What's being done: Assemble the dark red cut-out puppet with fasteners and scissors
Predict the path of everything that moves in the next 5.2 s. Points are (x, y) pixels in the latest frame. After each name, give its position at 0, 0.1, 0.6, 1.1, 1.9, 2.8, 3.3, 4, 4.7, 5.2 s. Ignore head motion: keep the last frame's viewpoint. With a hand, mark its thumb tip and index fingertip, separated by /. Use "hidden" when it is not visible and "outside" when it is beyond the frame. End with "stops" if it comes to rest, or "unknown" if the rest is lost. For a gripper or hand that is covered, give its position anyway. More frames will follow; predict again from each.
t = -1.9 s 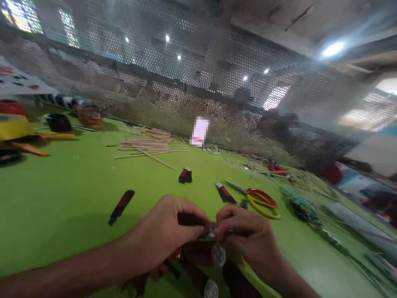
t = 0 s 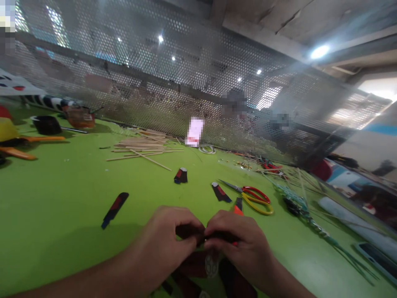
dark red cut-out puppet: (194, 269) (193, 270) (193, 272) (189, 268) (192, 265) (193, 268) (192, 270) (189, 270) (188, 271) (184, 272)
dark red cut-out limb piece: (223, 238) (223, 238) (221, 239) (207, 229) (212, 229) (207, 231) hidden hidden hidden hidden
left hand: (195, 237)/(205, 244) (197, 236)/(204, 245) (198, 233)/(203, 245) (203, 226)/(206, 231) (208, 228)/(213, 231) (204, 229)/(211, 233) (202, 228)/(209, 237) (201, 226)/(204, 243) (197, 233)/(202, 240) (197, 239)/(204, 239)
right hand: (203, 242)/(204, 242) (203, 238)/(206, 238) (203, 238)/(205, 238) (206, 226)/(207, 228) (214, 224)/(212, 227) (207, 228)/(208, 231) (204, 227)/(203, 230) (204, 226)/(202, 229) (200, 228)/(201, 228) (199, 230)/(207, 246)

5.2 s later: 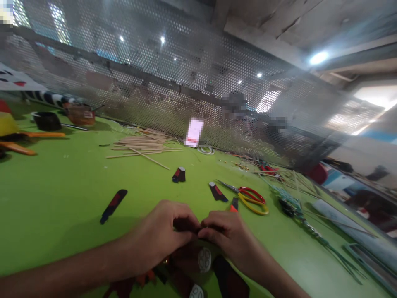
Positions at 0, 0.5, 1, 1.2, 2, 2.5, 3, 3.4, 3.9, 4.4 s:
dark red cut-out puppet: (180, 267) (177, 263) (183, 260) (183, 260) (195, 252) (194, 252) (195, 252) (193, 256) (191, 263) (189, 266)
dark red cut-out limb piece: hidden (217, 231) (216, 231) (218, 231) (213, 227) (226, 241) (227, 249) (227, 238) (221, 220) (216, 219)
left hand: (193, 236)/(200, 235) (186, 240)/(194, 237) (190, 232)/(201, 232) (195, 234)/(199, 237) (192, 227)/(195, 227) (196, 228)/(198, 229) (199, 230)/(206, 237) (202, 231)/(206, 237) (201, 232)/(202, 241) (197, 233)/(196, 241)
right hand: (195, 227)/(202, 243) (203, 229)/(205, 234) (201, 233)/(203, 227) (198, 229)/(203, 232) (205, 230)/(201, 227) (214, 228)/(204, 233) (213, 235)/(204, 240) (210, 230)/(207, 233) (204, 232)/(209, 232) (203, 231)/(208, 236)

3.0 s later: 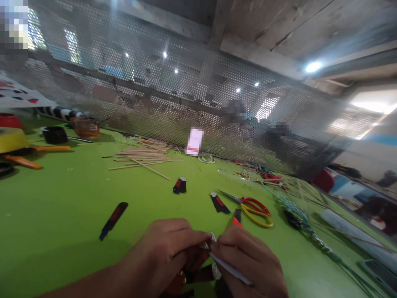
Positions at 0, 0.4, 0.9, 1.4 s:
dark red cut-out puppet: (195, 272) (193, 276) (191, 285) (190, 288)
dark red cut-out limb piece: (230, 268) (229, 256) (222, 236) (217, 235)
left hand: (200, 246)/(207, 255) (203, 248)/(208, 254) (202, 249)/(203, 259) (198, 249)/(197, 259)
right hand: (214, 252)/(205, 258) (211, 247)/(208, 251) (205, 250)/(210, 249) (204, 248)/(210, 253)

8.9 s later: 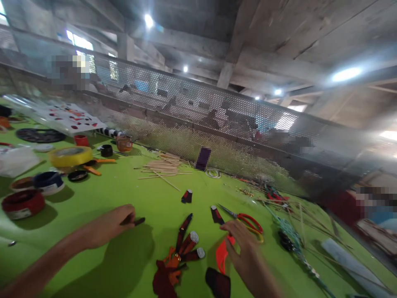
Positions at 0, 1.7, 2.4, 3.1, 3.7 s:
dark red cut-out puppet: (176, 261) (176, 227) (176, 225) stops
dark red cut-out limb piece: (138, 222) (192, 236) stops
left hand: (135, 222)/(131, 225) (169, 242)/(177, 245) (169, 243)/(181, 242) stops
right hand: (225, 240)/(218, 231) (187, 237)/(188, 236) (187, 237)/(185, 239) (188, 239)/(184, 236) (188, 239)/(185, 239)

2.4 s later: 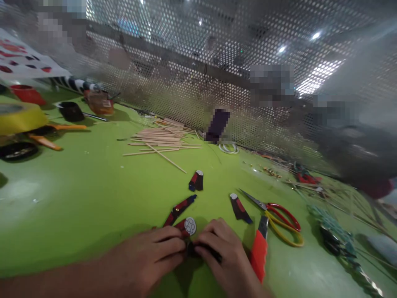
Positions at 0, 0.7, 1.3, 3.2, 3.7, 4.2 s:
red and yellow scissors: (275, 217) (275, 217) (275, 217) hidden (287, 275) (291, 295)
orange utility knife: (259, 251) (259, 251) (259, 251) (259, 251) (239, 248) (231, 245)

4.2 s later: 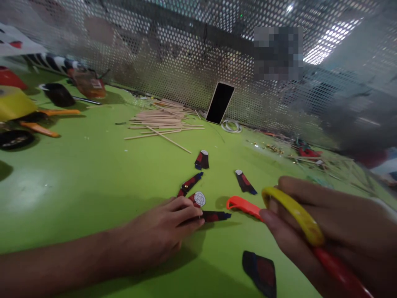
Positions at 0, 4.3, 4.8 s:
red and yellow scissors: (307, 240) hidden (261, 208)
left hand: (183, 233)/(205, 223) (191, 231)/(204, 233) (189, 233)/(206, 233)

